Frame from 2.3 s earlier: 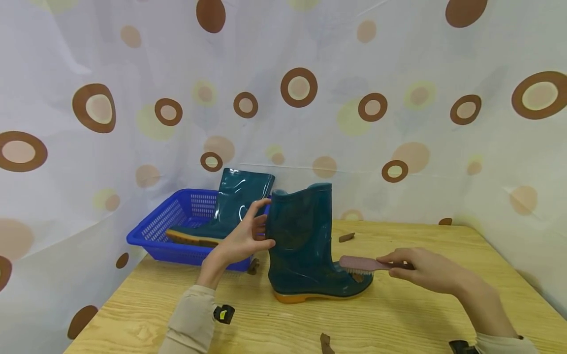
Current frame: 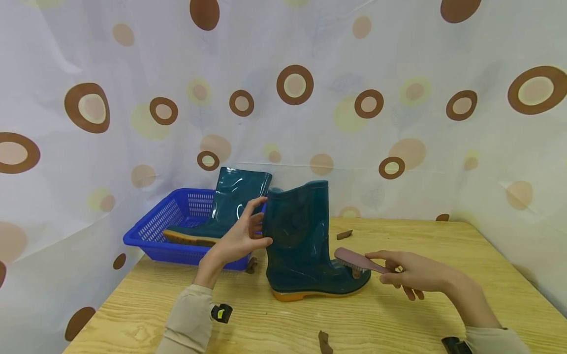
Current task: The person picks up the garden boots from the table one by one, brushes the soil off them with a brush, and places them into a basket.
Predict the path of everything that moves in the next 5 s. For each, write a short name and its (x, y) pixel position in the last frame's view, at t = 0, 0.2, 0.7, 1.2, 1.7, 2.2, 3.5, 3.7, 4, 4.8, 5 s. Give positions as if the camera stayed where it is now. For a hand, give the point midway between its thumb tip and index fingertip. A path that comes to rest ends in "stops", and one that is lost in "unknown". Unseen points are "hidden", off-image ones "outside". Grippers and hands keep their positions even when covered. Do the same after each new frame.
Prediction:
pink scrubbing brush: (367, 263) (369, 263) (384, 255) (376, 259) (393, 254) (365, 235) (360, 236) (360, 238) stops
curled brown soil scrap: (357, 273) (357, 274) (361, 261) (372, 264) (383, 267) stops
left hand: (277, 218) (277, 218) (277, 218) (277, 218) (277, 218) (278, 218) (281, 220) (280, 220) (277, 215) (283, 206) (280, 206)
right hand: (374, 263) (376, 262) (387, 255) (383, 258) (396, 254) (373, 238) (365, 237) (365, 238) stops

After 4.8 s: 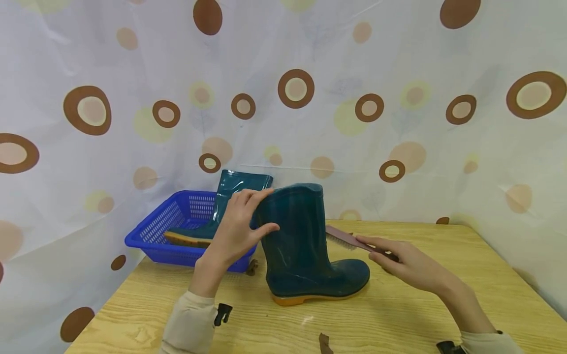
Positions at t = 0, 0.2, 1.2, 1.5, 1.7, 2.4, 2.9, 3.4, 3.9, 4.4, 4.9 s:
dark green rubber boot: (301, 251) (302, 251) (296, 266) (297, 264) (297, 263) (298, 262) (298, 263) (297, 262) (296, 262) (304, 258) (329, 244)
pink scrubbing brush: (361, 244) (362, 244) (356, 266) (357, 259) (357, 255) (355, 253) (357, 251) (355, 253) (356, 253) (366, 245) (380, 227)
rolled brown soil scrap: hidden hidden hidden hidden hidden (303, 213) (303, 213) (303, 214) (304, 213) (323, 202) (345, 189)
left hand: (283, 208) (281, 209) (282, 210) (284, 209) (299, 218) (300, 214) (298, 217) (297, 218) (301, 214) (322, 202) (324, 190)
right hand: (366, 244) (368, 244) (366, 263) (365, 257) (366, 255) (363, 252) (365, 251) (364, 252) (365, 252) (375, 245) (390, 231)

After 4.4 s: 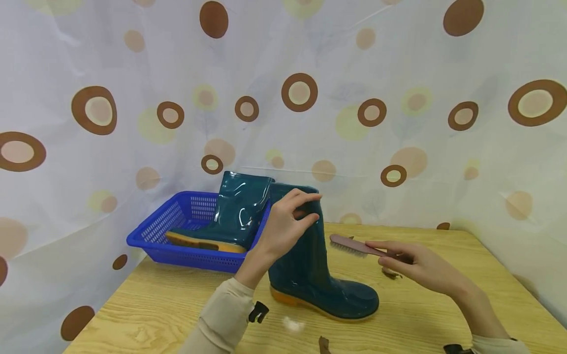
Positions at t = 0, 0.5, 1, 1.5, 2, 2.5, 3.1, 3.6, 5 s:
dark green rubber boot: (306, 261) (331, 247) (316, 259) stops
pink scrubbing brush: (368, 249) (382, 231) (366, 248) (369, 238) (373, 223) (368, 222) (364, 230) (357, 244) (344, 262)
rolled brown soil scrap: (326, 205) (347, 193) (333, 224) (324, 227) (331, 226) (326, 222) (320, 219) (315, 228) (316, 310)
left hand: (325, 205) (327, 193) (306, 206) (308, 210) (307, 209) stops
right hand: (376, 249) (392, 235) (378, 249) (381, 243) (381, 231) (379, 229) (372, 234) (365, 246) (352, 262)

